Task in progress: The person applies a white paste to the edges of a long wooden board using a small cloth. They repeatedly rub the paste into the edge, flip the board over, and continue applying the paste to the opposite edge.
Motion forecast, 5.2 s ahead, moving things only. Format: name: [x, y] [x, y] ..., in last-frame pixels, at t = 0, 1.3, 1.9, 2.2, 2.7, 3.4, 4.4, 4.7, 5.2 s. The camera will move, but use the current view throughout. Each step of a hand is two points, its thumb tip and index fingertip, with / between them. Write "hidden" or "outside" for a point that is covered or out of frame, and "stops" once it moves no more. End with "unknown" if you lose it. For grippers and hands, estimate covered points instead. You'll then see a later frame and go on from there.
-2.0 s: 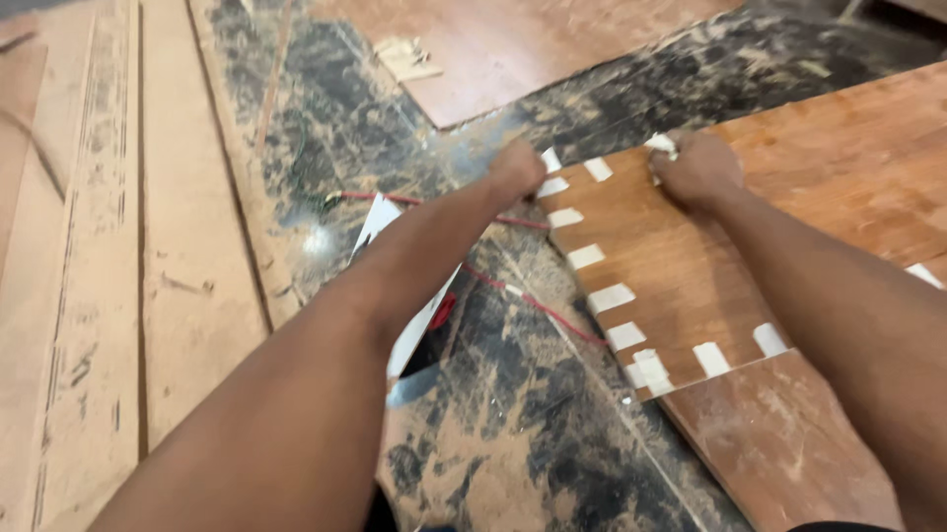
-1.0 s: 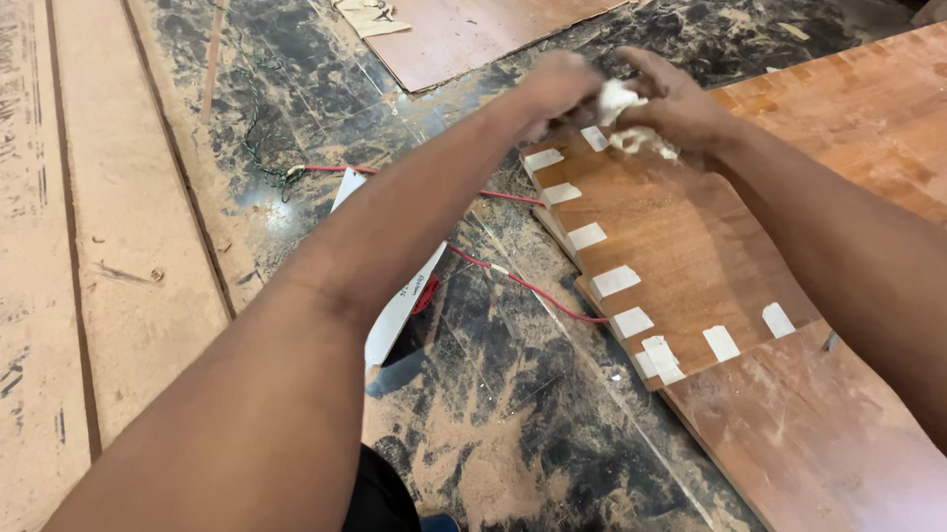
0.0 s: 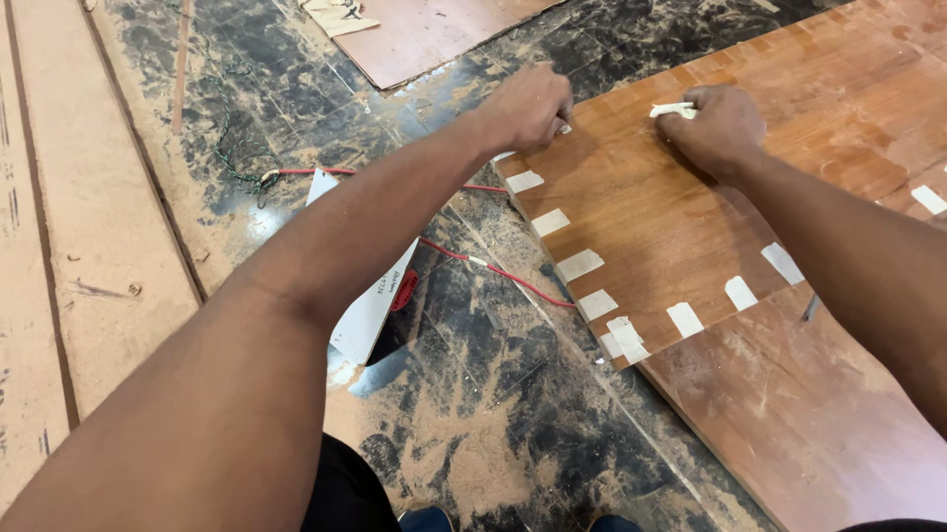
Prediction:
crumpled wad of masking tape: [673, 111] [679, 107] [667, 108] [623, 100] [703, 136] [700, 125] [682, 122] stops
strip of masking tape: [564, 129] hidden [501, 89] hidden hidden hidden hidden hidden hidden
strip of masking tape: [503, 155] [503, 155] [503, 155] [503, 155] [503, 155] [503, 155] [522, 147] [512, 148] [486, 175]
left hand: [550, 114]/[550, 126] [516, 128]/[515, 136] [486, 86]/[486, 99] [595, 49]/[590, 64] [500, 198]/[527, 136] [516, 152]/[523, 131] [519, 129]/[520, 130] [512, 137]/[505, 143] [488, 186]/[490, 179]
right hand: [662, 119]/[673, 120] [669, 116]/[685, 112] [633, 88]/[652, 98] [602, 41]/[591, 73] [682, 124]/[689, 135] [677, 122]/[688, 134] [661, 128]/[682, 120] [664, 127]/[685, 120] [667, 122]/[687, 121]

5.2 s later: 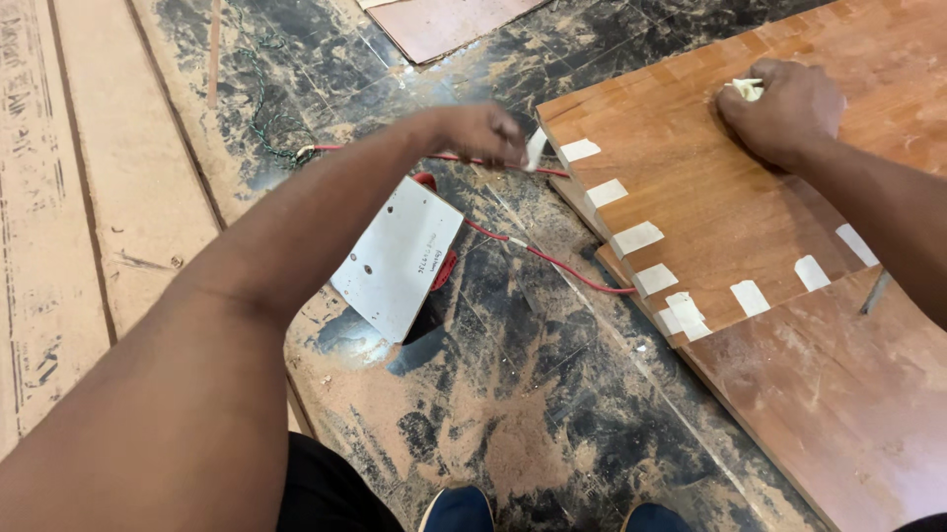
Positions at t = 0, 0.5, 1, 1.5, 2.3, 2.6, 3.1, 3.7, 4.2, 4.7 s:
crumpled wad of masking tape: [747, 90] [756, 84] [695, 90] [552, 246] [552, 208] [562, 211] [588, 276] [545, 301] [760, 191] [764, 191]
strip of masking tape: [534, 148] [550, 224] [531, 224] [531, 224] hidden hidden hidden hidden hidden hidden
left hand: [528, 160]/[528, 153] [537, 247]/[551, 225] [593, 65]/[579, 69] [502, 55]/[491, 58] [524, 66]/[516, 63] [536, 66]/[519, 69] [564, 37]/[541, 47] [613, 90]/[637, 80] [582, 152]/[604, 126] [578, 162]/[599, 127]
right hand: [725, 92]/[747, 92] [731, 90]/[755, 87] [659, 89]/[635, 45] [535, 277]/[560, 267] [537, 218]/[555, 211] [545, 215]/[561, 208] [607, 227]/[593, 234] [513, 318]/[522, 319] [704, 194]/[753, 213] [733, 186]/[751, 202]

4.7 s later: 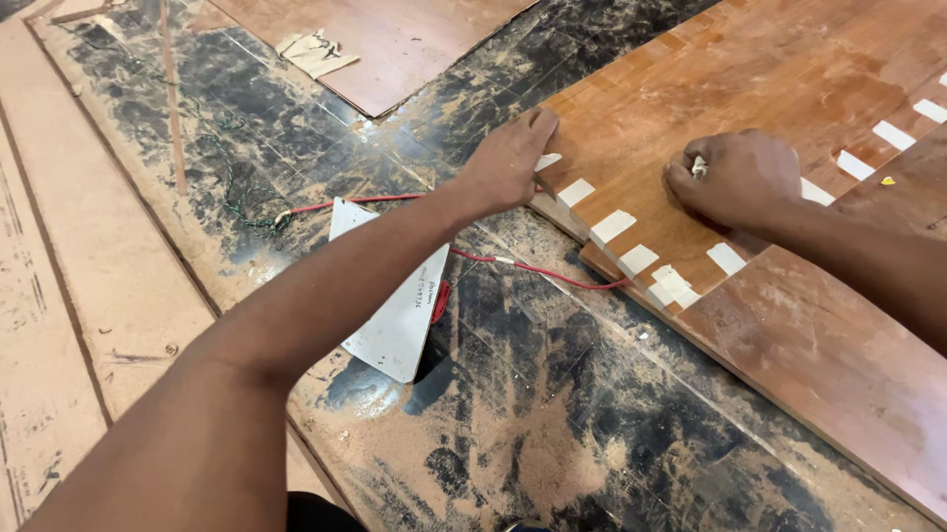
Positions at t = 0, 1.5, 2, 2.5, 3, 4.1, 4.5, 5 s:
crumpled wad of masking tape: [698, 167] [692, 164] [687, 167] [683, 164] [666, 184] [723, 216] [733, 217] [716, 272]
strip of masking tape: [547, 160] [523, 168] [527, 241] [544, 218] hidden hidden hidden hidden
strip of masking tape: [675, 285] [675, 285] [675, 285] [675, 285] [675, 285] [651, 293] [650, 290] hidden
left hand: [534, 176]/[545, 141] [515, 172]/[513, 180] [528, 244]/[534, 218] [547, 194]/[533, 208] [648, 125]/[640, 137] [641, 306]/[627, 280] [641, 273]/[632, 272] [688, 284]/[685, 286]
right hand: [671, 168]/[691, 180] [665, 165]/[684, 177] [661, 167]/[677, 176] [632, 184]/[646, 167] [645, 130]/[625, 155] [720, 275]/[699, 212] [724, 273]/[711, 220] [687, 306]/[686, 291]

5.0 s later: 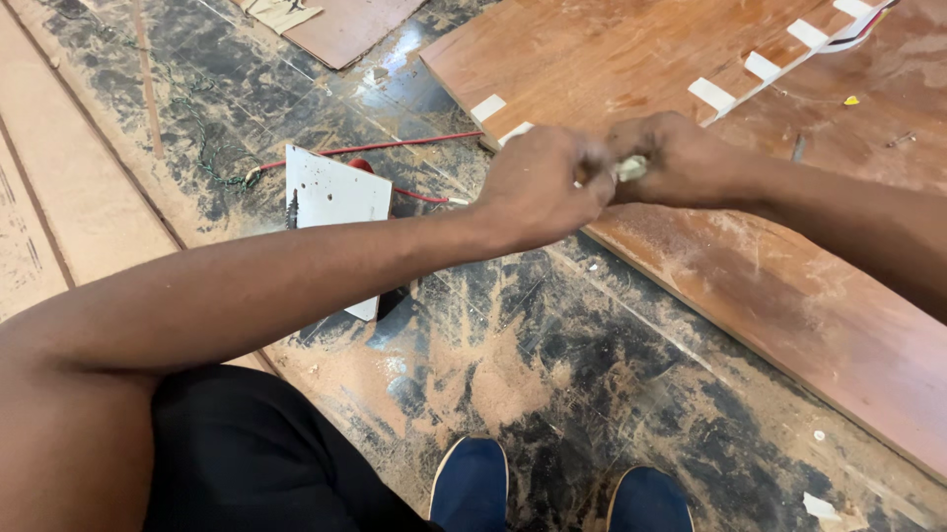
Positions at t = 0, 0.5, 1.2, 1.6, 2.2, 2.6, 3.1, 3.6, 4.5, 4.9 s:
crumpled wad of masking tape: [630, 168] [630, 220] [629, 276] [664, 292] [650, 262] [647, 263] [643, 232] [644, 233] [595, 246] [635, 263]
left hand: [594, 179]/[595, 183] [535, 207]/[568, 162] [546, 218]/[577, 187] [555, 212]/[592, 188] [561, 223]/[569, 182] [562, 222]/[569, 179] [574, 182]/[572, 182] [568, 198]/[571, 176] [532, 240]/[539, 229] [524, 199]/[547, 146]
right hand: [603, 205]/[606, 192] [602, 252]/[579, 230] [624, 306]/[626, 269] [672, 306]/[654, 287] [626, 286]/[622, 266] [626, 290]/[626, 271] [613, 168]/[606, 204] [610, 169]/[603, 208] [562, 232]/[562, 237] [617, 216]/[621, 217]

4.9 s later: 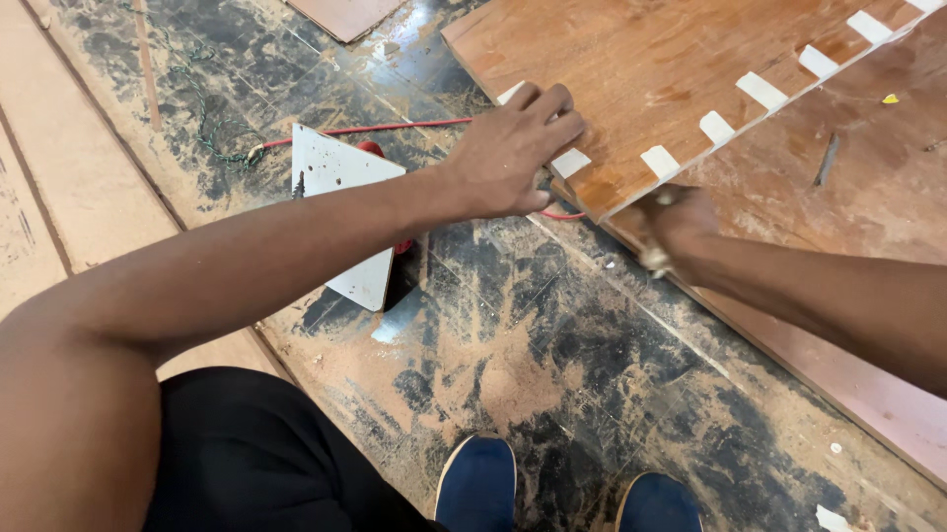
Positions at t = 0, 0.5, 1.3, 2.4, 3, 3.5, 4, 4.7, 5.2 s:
crumpled wad of masking tape: [654, 257] [712, 267] [640, 250] [568, 239] [560, 241] [630, 260] [616, 281] [567, 241] [543, 200]
strip of masking tape: [548, 120] [548, 120] [548, 120] [548, 120] [548, 120] [548, 120] [552, 124] [573, 113] hidden
strip of masking tape: [570, 163] [570, 163] [578, 162] [555, 178] hidden hidden hidden hidden hidden
left hand: [543, 188]/[571, 131] [552, 169]/[582, 131] [577, 152]/[574, 135] [507, 180]/[510, 156] [504, 158]/[521, 120] [520, 142]/[553, 99] [522, 140]/[548, 102] [562, 121]/[567, 103] [509, 172]/[501, 166]
right hand: [638, 207]/[641, 208] [685, 261]/[669, 239] [591, 270]/[618, 256] [562, 186]/[560, 192] [550, 199]/[549, 204] [614, 225]/[629, 233] [598, 254]/[599, 244] [544, 201]/[557, 211] [552, 143]/[535, 159]

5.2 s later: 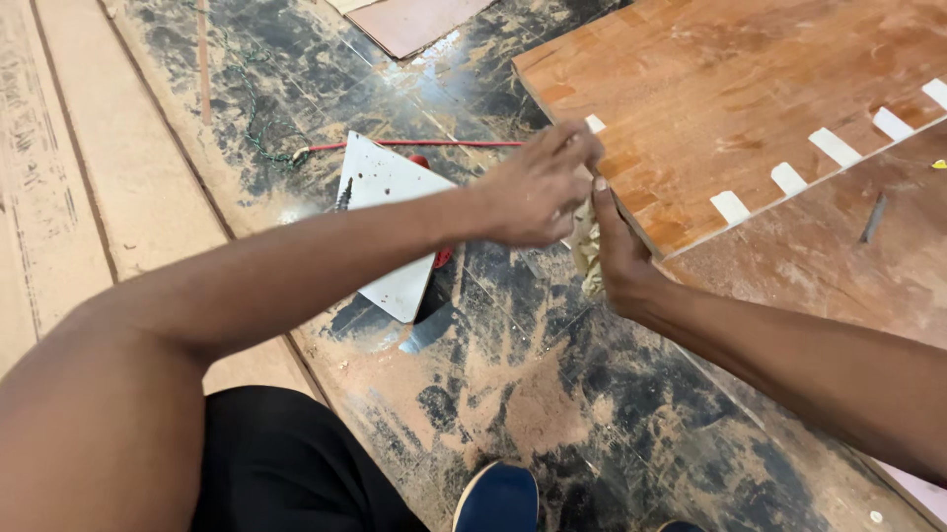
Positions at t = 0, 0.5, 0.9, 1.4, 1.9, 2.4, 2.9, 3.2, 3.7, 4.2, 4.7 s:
long wooden board: [732, 92] [732, 92] [732, 92] [732, 92] [732, 92] [732, 92] [732, 92] [799, 77] [921, 0] outside outside
crumpled wad of masking tape: [587, 244] [594, 229] [642, 284] [604, 319] [583, 284] [541, 227] [572, 210] [623, 247] [698, 303] [835, 88] [613, 58]
strip of masking tape: [593, 123] [593, 123] [593, 123] [593, 123] [597, 133] [561, 144] [570, 143] hidden hidden hidden hidden
left hand: [562, 214]/[554, 207] [551, 172]/[579, 126] [569, 148]/[595, 115] [558, 146]/[587, 117] [589, 119]/[588, 115] [556, 146]/[560, 121] [556, 181]/[559, 157] [615, 221]/[667, 182] [604, 186]/[655, 151] [524, 73]/[567, 35] [530, 120]/[553, 35]
right hand: [605, 191]/[583, 203] [593, 206]/[590, 201] [617, 251]/[631, 275] [583, 281]/[602, 302] [582, 243]/[573, 265] [551, 191]/[546, 181] [577, 156]/[580, 151] [586, 160]/[586, 147] [684, 247]/[683, 247] [802, 102]/[821, 98] [594, 99]/[597, 43]

